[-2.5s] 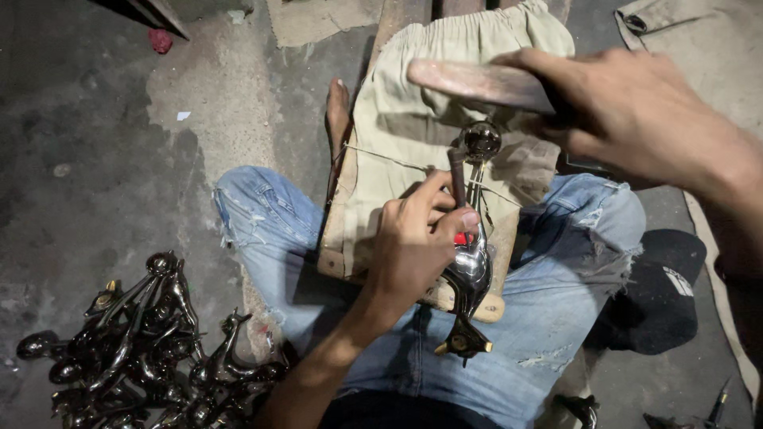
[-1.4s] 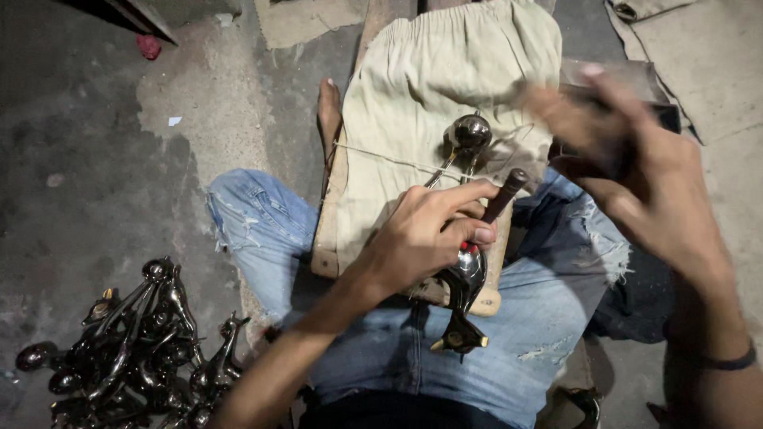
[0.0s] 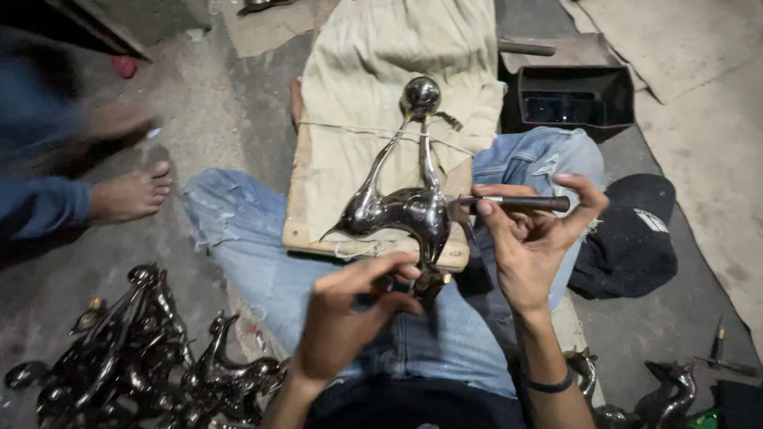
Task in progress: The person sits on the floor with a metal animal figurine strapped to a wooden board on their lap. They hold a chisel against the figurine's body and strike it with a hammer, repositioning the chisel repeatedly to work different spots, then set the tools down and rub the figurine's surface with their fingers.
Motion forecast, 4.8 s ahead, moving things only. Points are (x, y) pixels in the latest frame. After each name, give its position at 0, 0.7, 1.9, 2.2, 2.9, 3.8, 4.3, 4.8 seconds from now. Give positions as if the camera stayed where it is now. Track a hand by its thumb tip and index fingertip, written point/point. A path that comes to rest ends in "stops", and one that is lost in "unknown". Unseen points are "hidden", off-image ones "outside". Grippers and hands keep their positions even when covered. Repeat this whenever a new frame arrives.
shiny metal deer figurine: (403, 211) (404, 209) (406, 207) (406, 207) (408, 206) (407, 208) (405, 207) (422, 224)
metal chisel: (519, 204) (507, 210) (510, 225) (511, 226) (510, 238) (506, 258) (498, 234) (459, 163)
left hand: (410, 294)/(410, 256) (432, 294)/(423, 266) (436, 294)/(426, 267) (438, 297)/(425, 267) (434, 295)/(426, 268) (437, 296)/(429, 267) (431, 288)/(430, 260) (419, 183)/(445, 134)
right hand: (488, 201)/(549, 178) (474, 209)/(492, 188) (475, 216)/(490, 227) (478, 220)/(496, 214) (472, 225)/(485, 230) (473, 248)/(475, 243) (471, 231)/(473, 210) (426, 165)/(451, 103)

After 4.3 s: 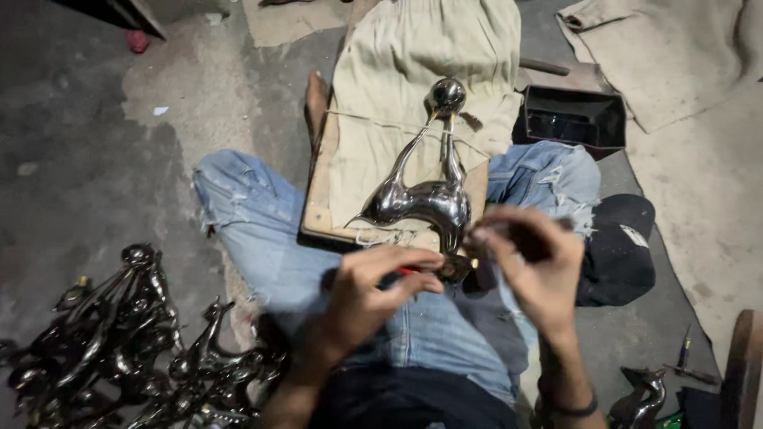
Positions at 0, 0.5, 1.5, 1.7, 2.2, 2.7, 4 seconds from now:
shiny metal deer figurine: (422, 203) (441, 219) (441, 219) (441, 219) (422, 215) (421, 210) (421, 209)
metal chisel: (507, 235) (486, 162) (543, 190) (563, 205) (512, 238) (525, 235) (526, 251)
left hand: (441, 282)/(442, 255) (442, 179)/(470, 136) (493, 202)/(531, 175) (468, 202)/(492, 168) (444, 324)/(446, 278) (445, 318)/(449, 278) (442, 316)/(443, 283)
right hand: (481, 231)/(485, 211) (456, 161)/(492, 104) (505, 217)/(517, 197) (518, 209)/(538, 194) (490, 238)/(518, 229) (489, 232)/(501, 228) (482, 239)/(492, 238)

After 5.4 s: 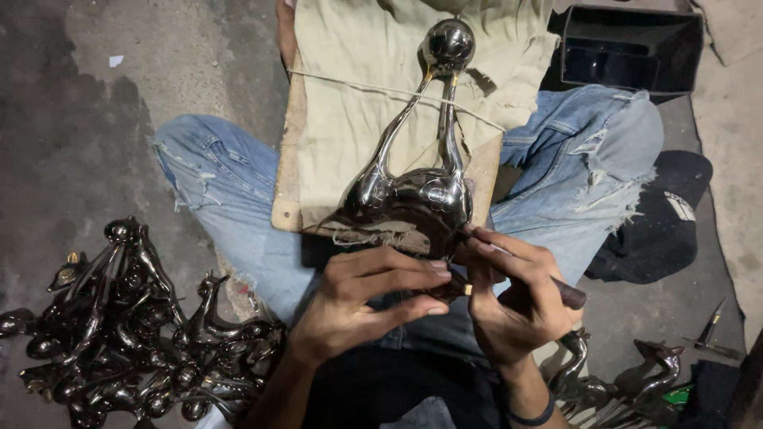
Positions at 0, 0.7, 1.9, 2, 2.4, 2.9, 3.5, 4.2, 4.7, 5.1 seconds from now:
shiny metal deer figurine: (414, 194) (431, 200) stops
metal chisel: (531, 272) (562, 224) (435, 144) (427, 142) (441, 139) (449, 160) (445, 157) (395, 184) (397, 188) (398, 150)
wooden mallet stick: (492, 261) (492, 261) (572, 206) (660, 156) (653, 95) (542, 117) (571, 40) (573, 60) (535, 92) (489, 82)
left hand: (435, 315)/(440, 281) (441, 238)/(456, 195) (437, 183)/(443, 148) (440, 175)/(445, 152) (438, 162)/(439, 127) (438, 176)/(450, 142) (433, 168)/(438, 146) (405, 187)/(399, 167) (407, 191)/(405, 186) (414, 165)/(400, 155)
right hand: (478, 245)/(490, 247) (528, 219)/(590, 189) (574, 181)/(578, 165) (625, 169)/(627, 158) (565, 139)/(572, 60) (606, 141)/(586, 61) (575, 107)/(564, 12) (589, 107)/(515, 16) (564, 121)/(462, 34) (569, 96)/outside

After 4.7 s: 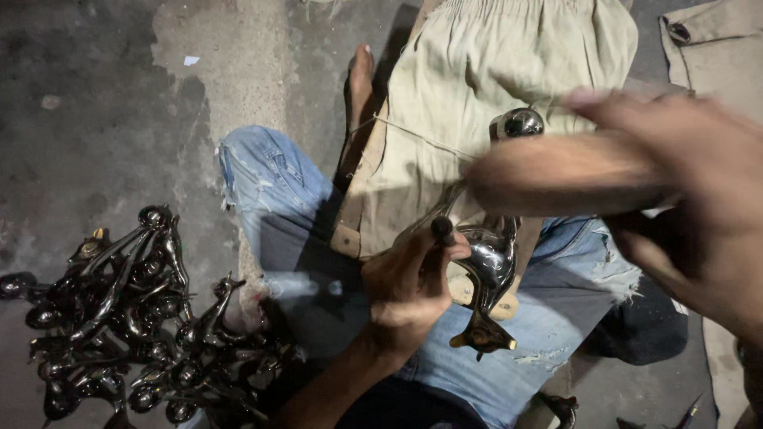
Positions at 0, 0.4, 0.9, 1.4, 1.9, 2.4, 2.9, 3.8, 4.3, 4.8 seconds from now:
metal chisel: (442, 234) (448, 200) (456, 205) (471, 226) (506, 222) (509, 245) (516, 266) (491, 165) (514, 176) (519, 183)
wooden mallet stick: (572, 175) (531, 155) (552, 105) (555, 201) (618, 234) (626, 272) (714, 317) (684, 282) (667, 188) (708, 126)
small red marker: hidden (455, 245) (456, 248) hidden hidden hidden hidden (474, 215) (468, 220) (469, 221)
left hand: (450, 238)/(450, 233) (460, 216)/(449, 204) (455, 223)/(460, 209) (464, 230)/(478, 209) (471, 230)/(500, 211) (458, 235)/(510, 224) (468, 265)/(515, 249) (484, 197)/(500, 160) (489, 201)/(516, 163) (504, 213)/(527, 175)
right hand: (604, 210)/(540, 125) (607, 187)/(561, 98) (592, 172)/(542, 120) (629, 216)/(594, 165) (625, 261)/(643, 183) (593, 286)/(619, 246) (626, 266)/(729, 267) (627, 249)/(687, 243) (600, 221)/(631, 196) (608, 194)/(641, 118)

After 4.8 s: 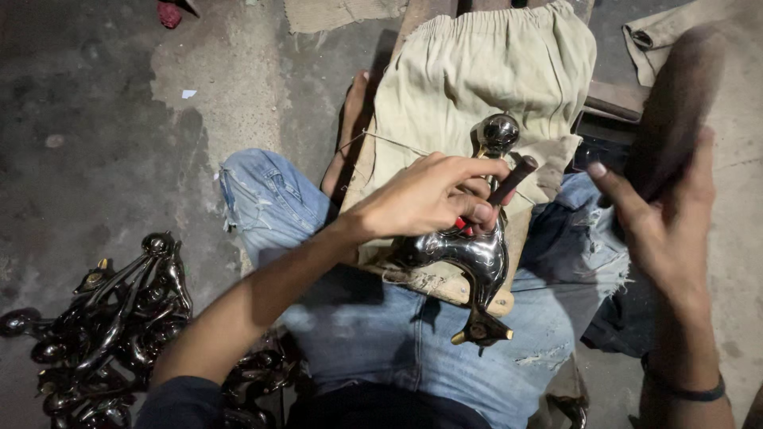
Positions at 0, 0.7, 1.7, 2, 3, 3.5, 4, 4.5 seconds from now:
metal chisel: (507, 186) (475, 172) (445, 171) (442, 177) (448, 172) (460, 171) (489, 185) (502, 188)
wooden mallet stick: (674, 119) (575, 109) (506, 88) (485, 116) (512, 73) (516, 73) (602, 69) (644, 87)
left hand: (495, 215)/(514, 178) (472, 196)/(478, 157) (459, 197)/(451, 178) (457, 202)/(446, 189) (461, 196)/(449, 181) (467, 199)/(464, 176) (476, 206)/(490, 177) (473, 213)/(494, 184)
right hand: (591, 190)/(613, 118) (579, 155)/(574, 79) (557, 129)/(512, 64) (552, 123)/(492, 60) (536, 127)/(525, 37) (574, 140)/(535, 78) (573, 146)/(601, 64) (583, 163)/(594, 90)

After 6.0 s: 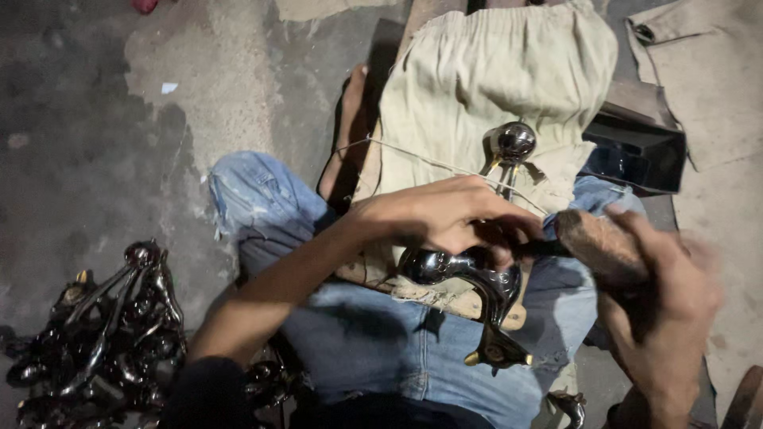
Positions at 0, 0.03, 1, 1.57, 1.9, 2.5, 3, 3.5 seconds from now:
shiny metal deer figurine: (467, 265) (467, 265) (468, 251) (429, 218) (462, 262) stops
metal chisel: (536, 248) (539, 247) (392, 230) (292, 218) (356, 266) (295, 251) (334, 267) outside
wooden mallet stick: (608, 250) (610, 258) (657, 245) (612, 244) (611, 240) (587, 285) (488, 351) (488, 351)
small red marker: hidden hidden hidden (364, 257) (381, 331) (351, 282) (393, 294) hidden
left hand: (502, 249)/(539, 247) (498, 243)/(537, 241) (517, 332)/(483, 310) (328, 218)/(321, 221) (384, 278)/(372, 277) (342, 249)/(323, 238) (386, 265)/(368, 249) outside/(547, 424)
right hand: (620, 281)/(635, 231) (614, 283)/(635, 232) (570, 231)/(596, 220) (551, 231)/(583, 217) (554, 228)/(585, 217) (543, 278)/(587, 240) (525, 314)/(540, 290) (524, 316)/(536, 297)

